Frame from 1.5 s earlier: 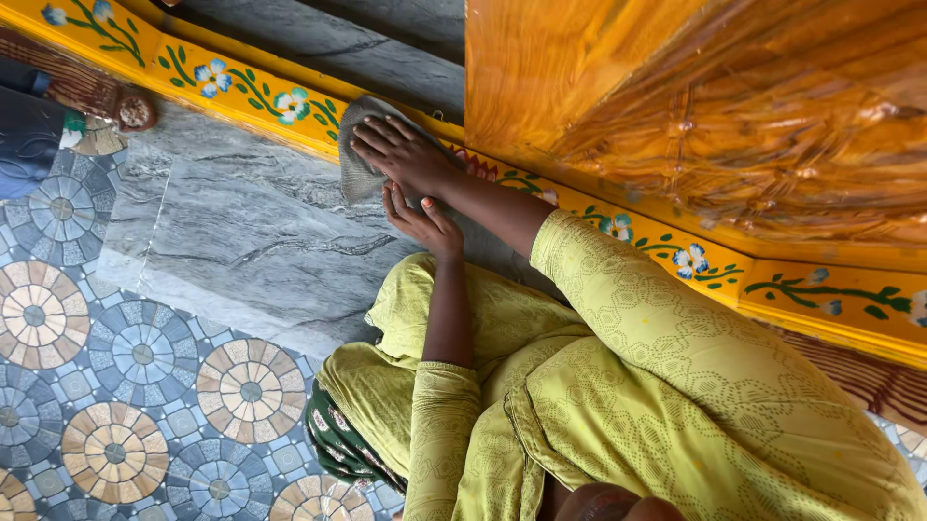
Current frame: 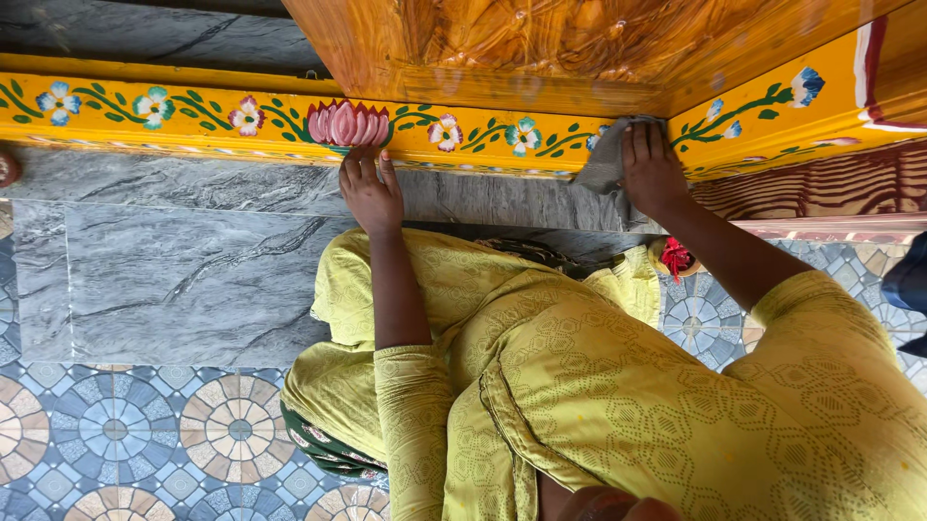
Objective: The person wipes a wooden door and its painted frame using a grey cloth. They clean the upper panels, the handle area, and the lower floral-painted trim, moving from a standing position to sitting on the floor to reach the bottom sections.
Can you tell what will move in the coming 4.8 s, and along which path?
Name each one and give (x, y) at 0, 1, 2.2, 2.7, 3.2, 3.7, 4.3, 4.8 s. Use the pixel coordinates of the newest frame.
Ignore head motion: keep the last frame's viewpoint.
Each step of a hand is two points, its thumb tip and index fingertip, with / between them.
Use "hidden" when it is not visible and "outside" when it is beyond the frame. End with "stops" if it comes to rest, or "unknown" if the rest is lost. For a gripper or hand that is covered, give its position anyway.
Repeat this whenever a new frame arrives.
grey cloth: (620, 162) (438, 146) (216, 148) (290, 146) (429, 171) (585, 179) (628, 168) (510, 160)
left hand: (383, 153)/(372, 145) (340, 157)/(338, 150) (283, 188)/(260, 189) (296, 189)/(274, 189) (328, 174)/(305, 170) (333, 177)/(322, 169) (335, 178)/(329, 169) (322, 178)/(315, 168)
right hand: (618, 180)/(628, 127) (449, 151)/(438, 118) (234, 170)/(193, 105) (302, 174)/(281, 107) (435, 175)/(403, 136) (580, 196)/(574, 144) (636, 174)/(644, 131) (511, 177)/(520, 129)

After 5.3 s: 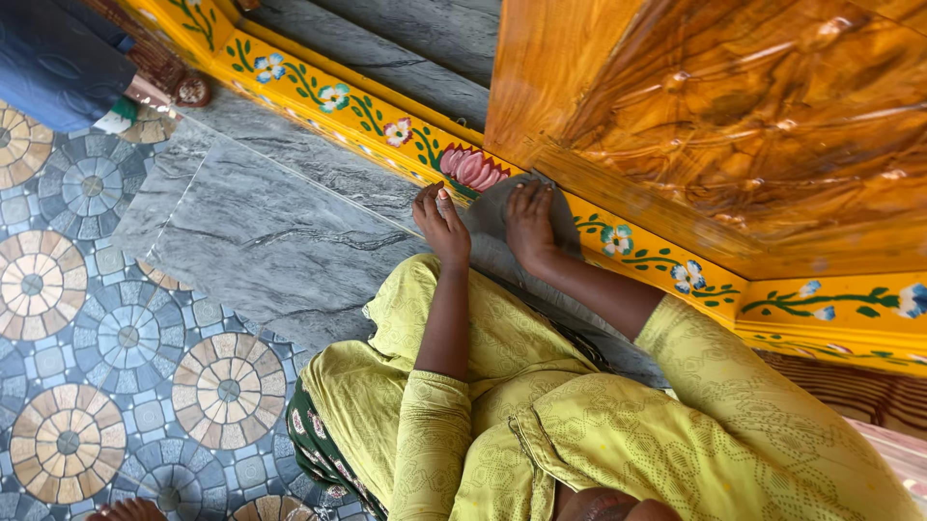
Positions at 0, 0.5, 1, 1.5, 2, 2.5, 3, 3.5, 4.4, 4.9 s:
grey cloth: (513, 220) (422, 157) (338, 128) (284, 103) (321, 124) (409, 152) (569, 213) (690, 289) (622, 246) (722, 218)
left hand: (443, 194)/(441, 185) (415, 200)/(404, 190) (401, 204)/(393, 197) (409, 206)/(401, 197) (405, 217)/(401, 205) (407, 197)/(394, 190) (535, 218)/(541, 186) (578, 249)/(591, 220) (578, 236)/(576, 209) (569, 231)/(564, 199)
right hand: (515, 215)/(524, 185) (413, 170)/(416, 136) (345, 137)/(324, 102) (283, 125)/(261, 63) (316, 144)/(301, 85) (410, 178)/(398, 125) (555, 234)/(553, 189) (687, 293)/(695, 252) (617, 255)/(633, 223) (779, 246)/(741, 209)

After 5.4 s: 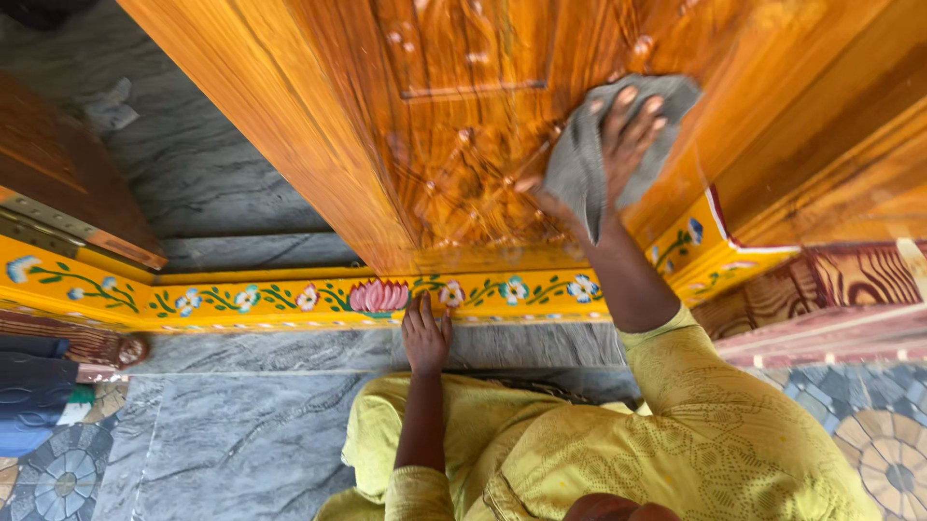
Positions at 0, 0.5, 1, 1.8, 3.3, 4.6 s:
grey cloth: (614, 145) (517, 235) (503, 130) (540, 109) (453, 170) (419, 292)
left hand: (446, 312)/(424, 293) (439, 306)/(415, 291) (379, 237)/(343, 210) (234, 146)/(248, 119) (406, 194)/(345, 116) (364, 284)/(348, 259)
right hand: (518, 186)/(594, 103) (485, 258)/(487, 209) (407, 182)/(469, 81) (431, 142)/(488, 47) (403, 195)/(388, 146) (438, 246)/(439, 236)

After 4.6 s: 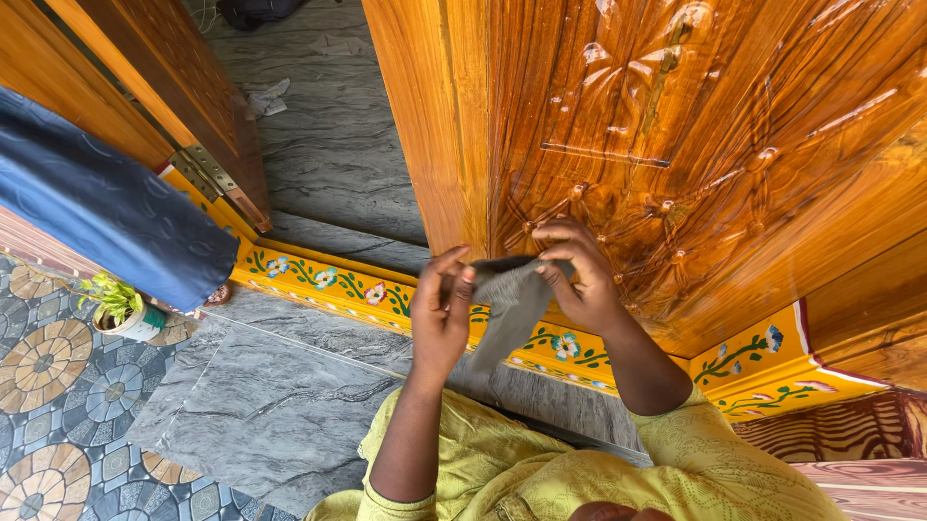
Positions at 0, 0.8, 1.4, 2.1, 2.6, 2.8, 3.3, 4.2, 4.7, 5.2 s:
grey cloth: (510, 298) (529, 217) (489, 134) (491, 266) (544, 182) (564, 183) (619, 183) (561, 181) (641, 194) (639, 188)
left hand: (471, 275)/(467, 251) (545, 217)/(536, 202) (544, 139)/(511, 81) (528, 269)/(510, 241) (601, 182)/(567, 152) (606, 175)/(566, 140) (675, 188)/(689, 155) (605, 169)/(601, 153) (662, 217)/(669, 199) (672, 186)/(686, 155)
right hand: (536, 268)/(541, 260) (629, 212)/(627, 205) (634, 219)/(670, 190) (633, 201)/(670, 172) (641, 209)/(677, 181) (649, 210)/(681, 182) (662, 218)/(678, 192) (668, 212)/(687, 189) (656, 217)/(685, 194) (660, 212)/(678, 194)

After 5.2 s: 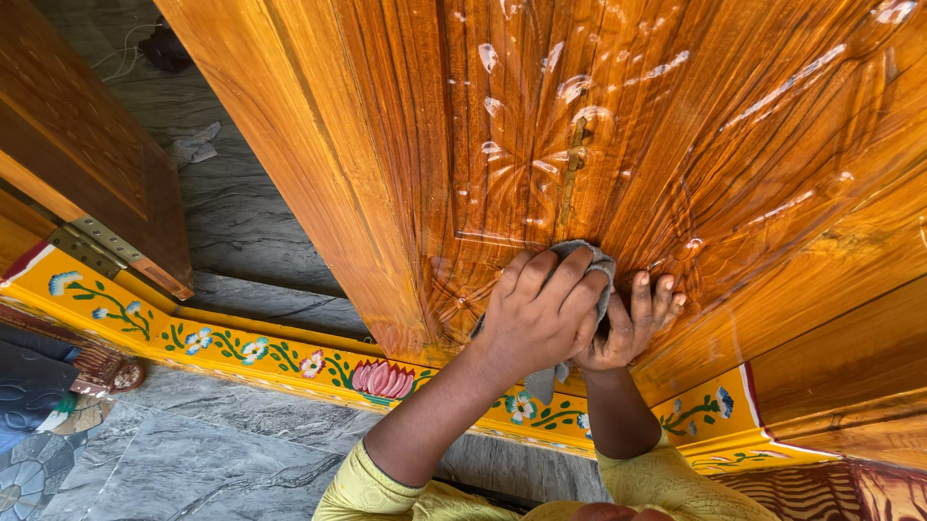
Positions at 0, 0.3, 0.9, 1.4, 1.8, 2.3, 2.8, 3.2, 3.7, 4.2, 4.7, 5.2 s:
grey cloth: (559, 301) (560, 319) (478, 299) (531, 304) (517, 296) (696, 263) (646, 314) (598, 345) (619, 232) (538, 320) (570, 320) (625, 266)
left hand: (594, 297)/(602, 267) (597, 292)/(604, 256) (515, 309)/(508, 280) (538, 342)/(572, 317) (521, 330)/(544, 296) (537, 295)/(537, 253) (532, 277)/(533, 242) (530, 271)/(534, 239) (528, 271)/(530, 233) (534, 302)/(513, 233) (529, 296)/(506, 234) (526, 290)/(505, 237)
right hand: (590, 310)/(606, 288) (598, 310)/(610, 288) (586, 312)/(594, 288) (523, 403)/(532, 357) (517, 359)/(526, 286) (678, 245)/(816, 224) (631, 302)/(744, 279) (582, 338)/(666, 326) (566, 206)/(663, 181) (498, 306)/(521, 280) (534, 302)/(579, 278) (602, 242)/(674, 209)

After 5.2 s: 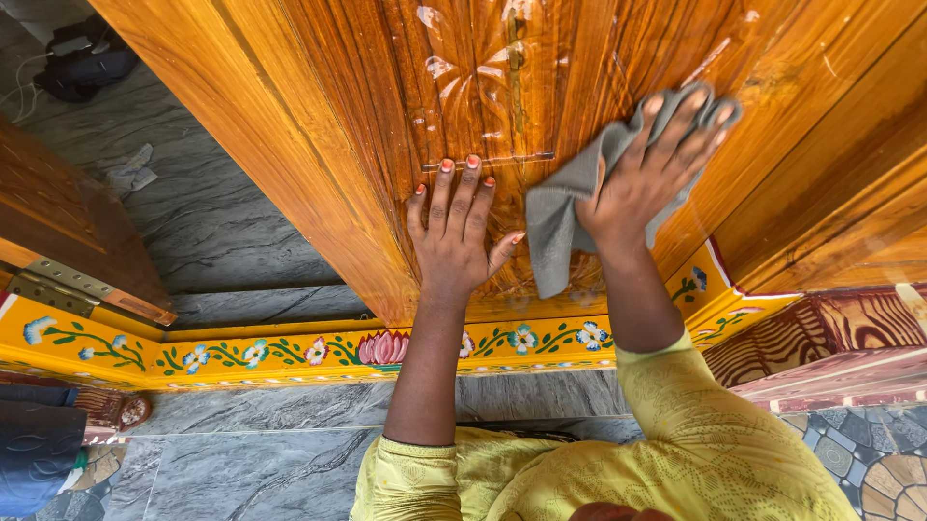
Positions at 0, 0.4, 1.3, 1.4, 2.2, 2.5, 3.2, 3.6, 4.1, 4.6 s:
grey cloth: (617, 177) (560, 258) (557, 171) (548, 191) (340, 190) (340, 274) (454, 325) (425, 267) (441, 314) (521, 311)
left hand: (522, 229)/(487, 180) (519, 224)/(488, 183) (521, 236)/(477, 193) (523, 237)/(477, 195) (380, 315)/(323, 298) (370, 336)/(316, 323) (391, 358)/(351, 341) (393, 353)/(355, 335) (401, 345)/(363, 324) (437, 331)/(405, 305)
right hand: (588, 159)/(656, 101) (526, 249)/(566, 219) (491, 178)/(543, 106) (485, 191)/(518, 134) (278, 204)/(280, 141) (293, 293)/(268, 262) (425, 323)/(401, 310) (392, 266)/(396, 235) (413, 317)/(408, 297) (511, 301)/(497, 287)

